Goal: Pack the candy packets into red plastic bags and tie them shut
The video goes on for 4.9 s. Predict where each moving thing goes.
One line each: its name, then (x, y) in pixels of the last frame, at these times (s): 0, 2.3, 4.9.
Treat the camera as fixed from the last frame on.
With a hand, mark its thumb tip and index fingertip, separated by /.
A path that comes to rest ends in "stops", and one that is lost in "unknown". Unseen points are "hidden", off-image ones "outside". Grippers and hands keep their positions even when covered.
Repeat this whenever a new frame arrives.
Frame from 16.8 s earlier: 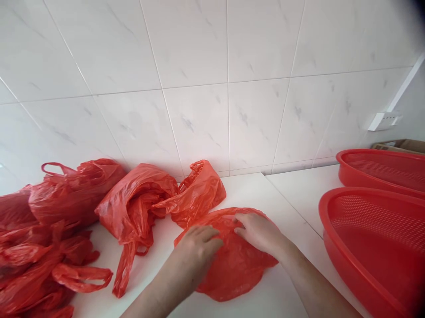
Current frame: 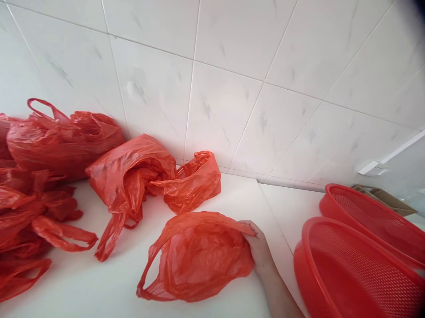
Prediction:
empty red plastic bag: (203, 256) (208, 244) hidden

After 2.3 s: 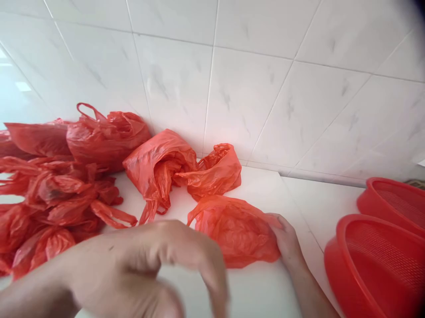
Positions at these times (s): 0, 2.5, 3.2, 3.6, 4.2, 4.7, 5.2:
empty red plastic bag: (234, 232) hidden hidden (256, 230) (269, 202) stops
red plastic bag with candy: (74, 205) (74, 205) (97, 203) (207, 219) (223, 228) (229, 220) (230, 217)

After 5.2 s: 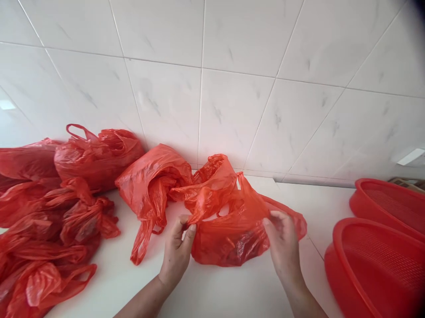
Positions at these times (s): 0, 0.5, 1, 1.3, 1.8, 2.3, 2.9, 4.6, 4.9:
red plastic bag with candy: (229, 234) (221, 248) (218, 251) (214, 255) (217, 259) (216, 265) (218, 271) (233, 259) (228, 264)
left hand: (192, 226)/(195, 226) (195, 245)/(197, 263) (187, 263)/(199, 269) (182, 272)/(174, 288) (187, 283)/(182, 298) (161, 254)/(163, 272) (155, 261)/(158, 281) unknown
right hand: (267, 220)/(270, 216) (241, 238)/(240, 249) (249, 251)/(242, 237) (233, 252)/(230, 258) (223, 268)/(205, 270) (247, 266)/(246, 236) (252, 263)/(264, 226) (231, 262)/(223, 236) (237, 261)/(235, 247)

